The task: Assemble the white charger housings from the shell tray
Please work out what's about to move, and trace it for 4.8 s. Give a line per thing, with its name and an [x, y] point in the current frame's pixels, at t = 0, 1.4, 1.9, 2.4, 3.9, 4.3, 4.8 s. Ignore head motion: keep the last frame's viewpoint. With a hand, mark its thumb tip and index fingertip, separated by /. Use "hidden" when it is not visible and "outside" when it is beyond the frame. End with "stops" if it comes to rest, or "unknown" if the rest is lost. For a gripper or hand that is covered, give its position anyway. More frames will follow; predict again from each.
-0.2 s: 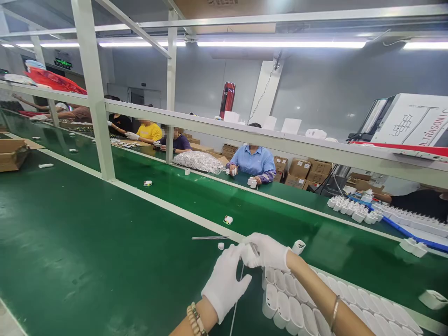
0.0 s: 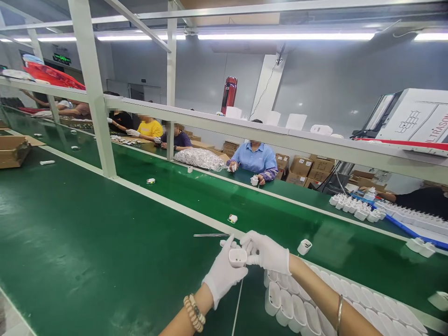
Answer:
white charger housing: [238, 257] hidden [267, 295] [264, 300] [280, 314] outside outside
circuit board with white block: [232, 218] [275, 300] [285, 297] hidden hidden outside outside
right hand: [248, 266]/[241, 249] [264, 323]/[262, 280] [268, 322]/[267, 305] unknown

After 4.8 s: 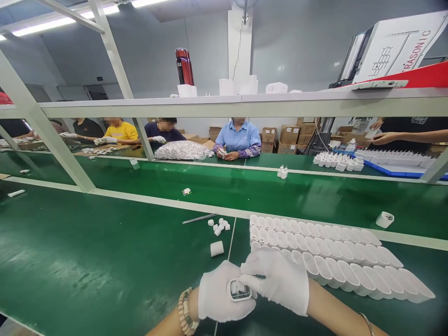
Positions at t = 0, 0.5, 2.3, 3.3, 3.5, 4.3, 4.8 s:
white charger housing: [240, 289] [243, 293] [251, 292] [268, 210] [300, 210] stops
white charger housing: hidden hidden hidden [250, 252] [246, 250] [249, 249] [253, 265]
circuit board with white block: [186, 191] [186, 191] [186, 191] [186, 191] [186, 191] [207, 217] [241, 260]
left hand: [257, 304]/[247, 299] [254, 311]/[241, 302] [265, 299]/[256, 299] [252, 260]/[256, 255] [250, 263]/[253, 262] [252, 257]/[252, 245] [256, 273]/[257, 250]
right hand: [244, 274]/[253, 289] [243, 279]/[257, 290] [258, 287]/[257, 293] [274, 201]/[277, 200] [245, 198]/[246, 194] unknown

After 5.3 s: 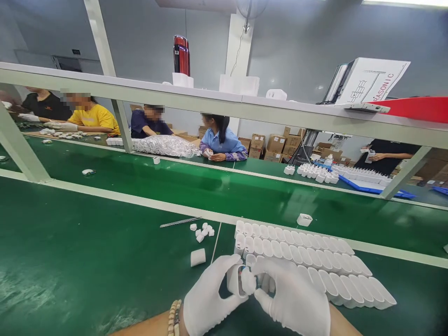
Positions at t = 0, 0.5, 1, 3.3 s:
white charger housing: [236, 280] [236, 282] [241, 286] [266, 217]
left hand: [242, 290]/[242, 260] [242, 291]/[242, 264] [244, 298]/[245, 264] [229, 300]/[233, 271]
right hand: [263, 289]/[253, 287] [261, 297]/[250, 294] [252, 295]/[241, 266] [260, 205]/[265, 205]

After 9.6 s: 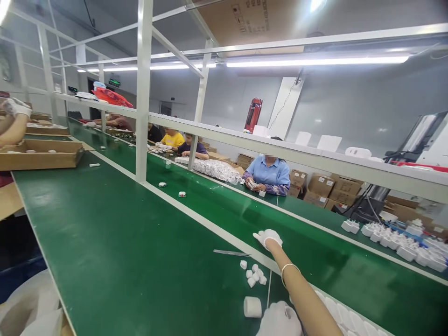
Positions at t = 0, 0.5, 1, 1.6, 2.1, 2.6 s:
white charger housing: [307, 324] [302, 331] outside outside outside outside
circuit board with white block: [260, 235] [308, 259] outside outside outside outside
right hand: [259, 234]/[263, 236] [303, 257]/[301, 256] outside outside outside outside

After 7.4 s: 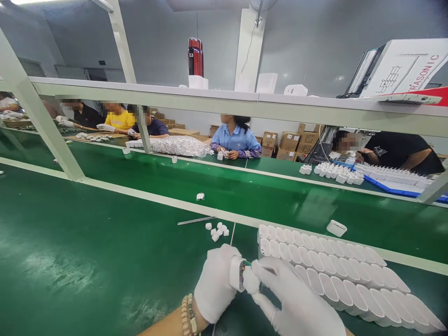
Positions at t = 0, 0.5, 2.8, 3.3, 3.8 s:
white charger housing: [237, 273] [243, 278] hidden [286, 213] [286, 213]
white charger housing: hidden hidden [267, 273] [253, 267] [247, 263]
left hand: [237, 268]/[237, 271] [240, 271]/[240, 276] [256, 293]/[265, 267] [256, 278]/[259, 281] [250, 273]/[248, 249]
right hand: [261, 289]/[250, 282] [263, 291]/[258, 288] unknown

